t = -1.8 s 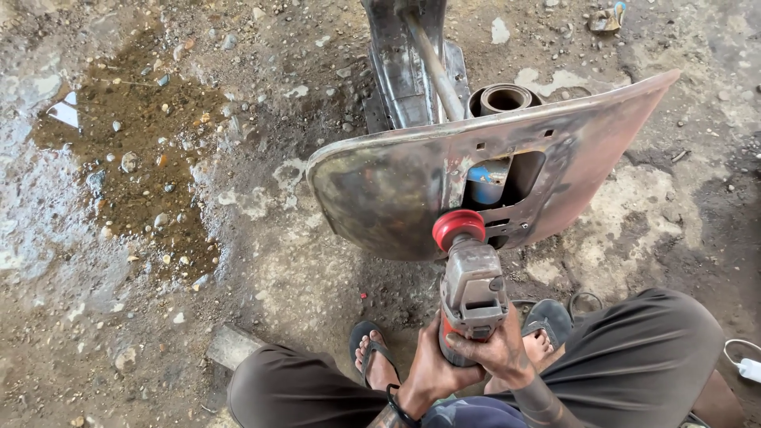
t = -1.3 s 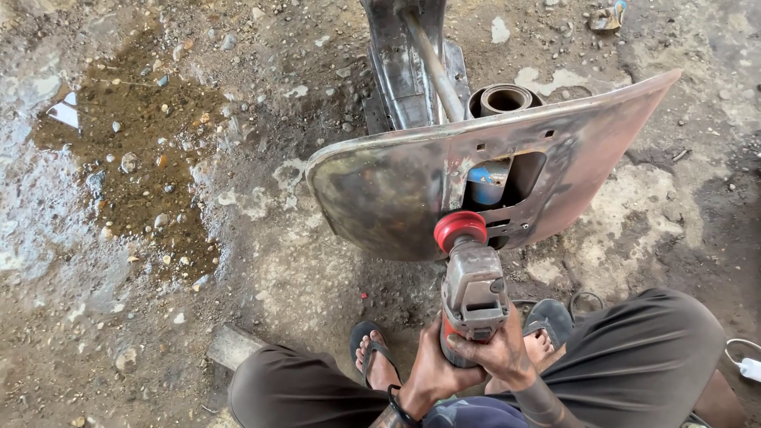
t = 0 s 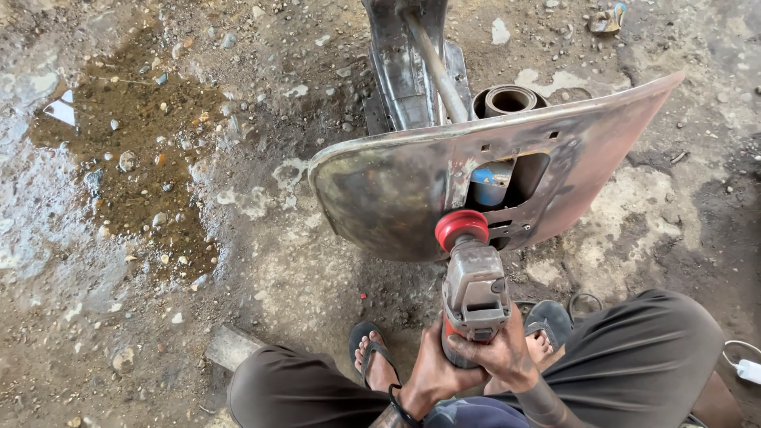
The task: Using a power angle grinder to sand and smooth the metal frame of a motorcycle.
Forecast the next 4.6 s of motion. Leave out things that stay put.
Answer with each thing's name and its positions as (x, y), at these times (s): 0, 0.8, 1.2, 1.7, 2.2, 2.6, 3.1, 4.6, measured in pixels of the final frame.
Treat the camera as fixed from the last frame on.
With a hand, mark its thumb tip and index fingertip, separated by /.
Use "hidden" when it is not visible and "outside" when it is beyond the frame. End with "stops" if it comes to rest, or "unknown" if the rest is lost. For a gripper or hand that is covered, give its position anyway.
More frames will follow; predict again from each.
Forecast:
right hand: (448, 336)/(458, 296) (449, 332)/(460, 296) (448, 334)/(455, 300) (447, 336)/(454, 303) (449, 334)/(459, 302) (450, 337)/(461, 307) (451, 337)/(460, 308) (456, 339)/(469, 307)

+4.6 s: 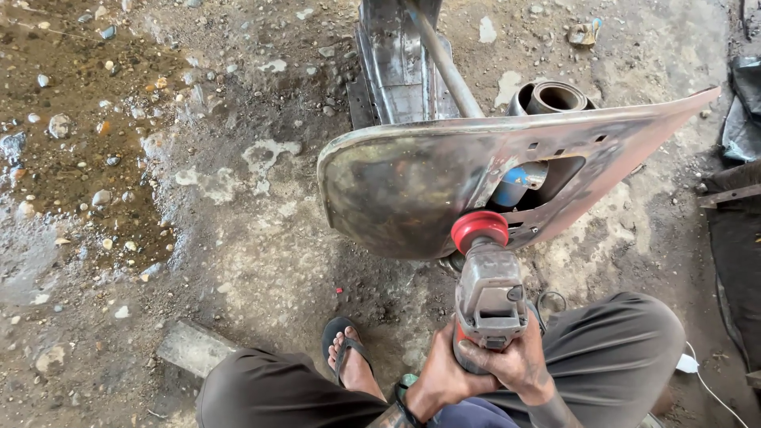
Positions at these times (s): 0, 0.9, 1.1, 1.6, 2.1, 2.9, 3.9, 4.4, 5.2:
angle grinder with red cup brush: (490, 295) (490, 296) (487, 298) (488, 296) (487, 297) (488, 296) (515, 313) (501, 298) (495, 293)
left hand: (505, 371)/(499, 326) (507, 374)/(503, 327) (506, 375)/(501, 327) (505, 373)/(502, 329) (505, 374)/(500, 328) (504, 374)/(503, 334) (540, 408)/(518, 359) (518, 383)/(506, 339) (511, 370)/(504, 326)
right hand: (462, 344)/(473, 310) (460, 344)/(471, 314) (459, 342)/(471, 309) (459, 341)/(469, 314) (459, 343)/(469, 314) (460, 343)/(469, 317) (517, 359)/(510, 312) (495, 353)/(494, 311) (488, 345)/(486, 315)

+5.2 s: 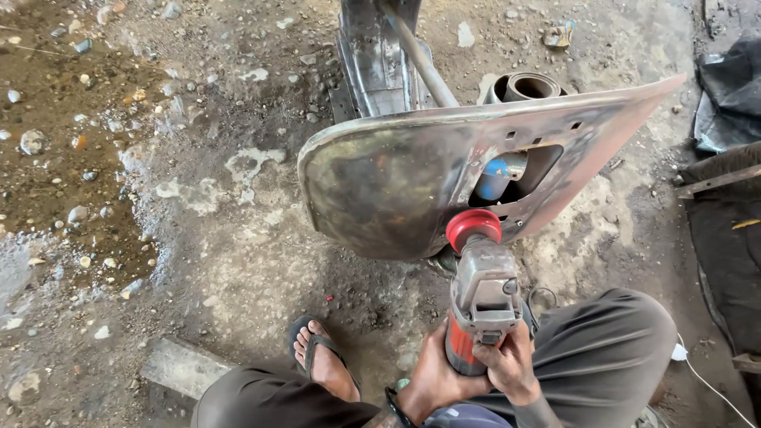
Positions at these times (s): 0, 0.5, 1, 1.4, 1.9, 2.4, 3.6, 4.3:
left hand: (501, 370)/(493, 326) (497, 372)/(486, 332) (498, 374)/(489, 333) (494, 375)/(488, 335) (494, 378)/(490, 338) (494, 376)/(491, 342) (493, 375)/(487, 331) (494, 375)/(484, 334)

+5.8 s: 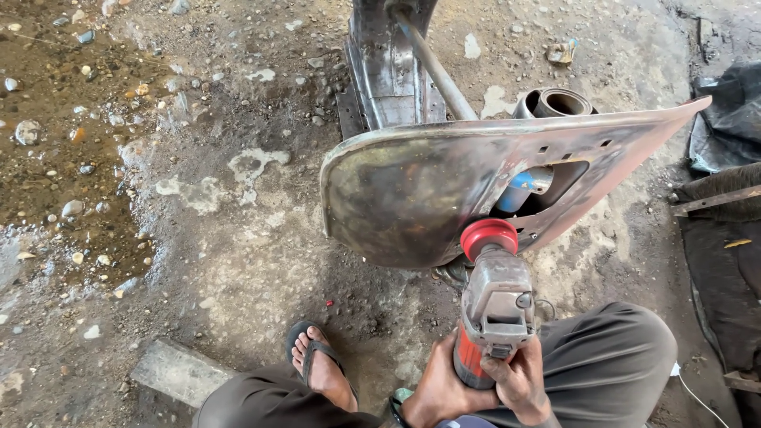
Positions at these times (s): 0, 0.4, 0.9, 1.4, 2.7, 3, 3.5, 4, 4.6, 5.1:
angle grinder with red cup brush: (495, 304) (496, 305) (506, 326) (492, 317) (488, 303) stops
left hand: (509, 387)/(496, 344) (510, 387)/(500, 345) (518, 398)/(510, 360) (508, 391)/(499, 354) (496, 390)/(488, 358) (499, 391)/(487, 358) (497, 391)/(487, 356) (500, 390)/(490, 352) (496, 391)/(488, 353) (497, 392)/(486, 359)
right hand: (485, 359)/(477, 337) (485, 359)/(477, 335) (497, 382)/(495, 352) (482, 377)/(489, 329) (479, 358)/(465, 328) (478, 356)/(466, 325) stops

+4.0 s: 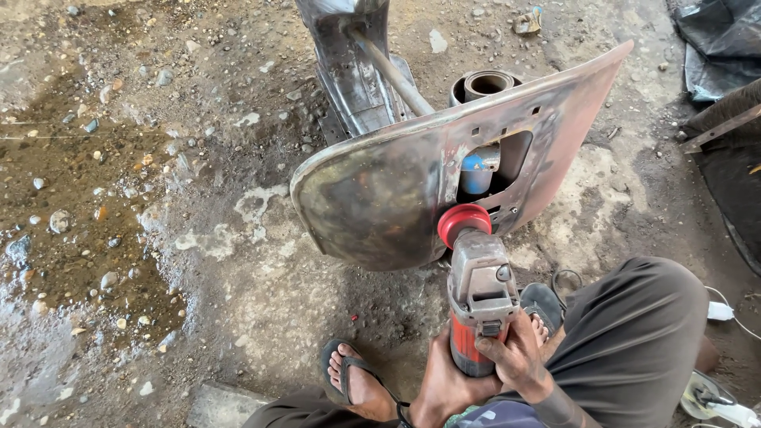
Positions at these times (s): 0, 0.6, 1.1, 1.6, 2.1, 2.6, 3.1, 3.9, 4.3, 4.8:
angle grinder with red cup brush: (479, 287) (480, 287) (481, 287) (498, 292) (500, 300) (484, 289) (480, 286) stops
left hand: (504, 368)/(492, 334) (501, 370)/(490, 335) (503, 371)/(490, 341) (514, 378)/(497, 339) (519, 382)/(504, 355) (508, 369)/(491, 344) (505, 365)/(492, 331) (505, 376)/(495, 351) (505, 374)/(496, 350) (504, 375)/(495, 343)
right hand: (479, 340)/(465, 309) (479, 340)/(465, 306) (480, 338)/(466, 308) (497, 343)/(488, 308) (501, 353)/(489, 318) (486, 342)/(478, 321) (480, 341)/(466, 311) (478, 336)/(468, 293) stops

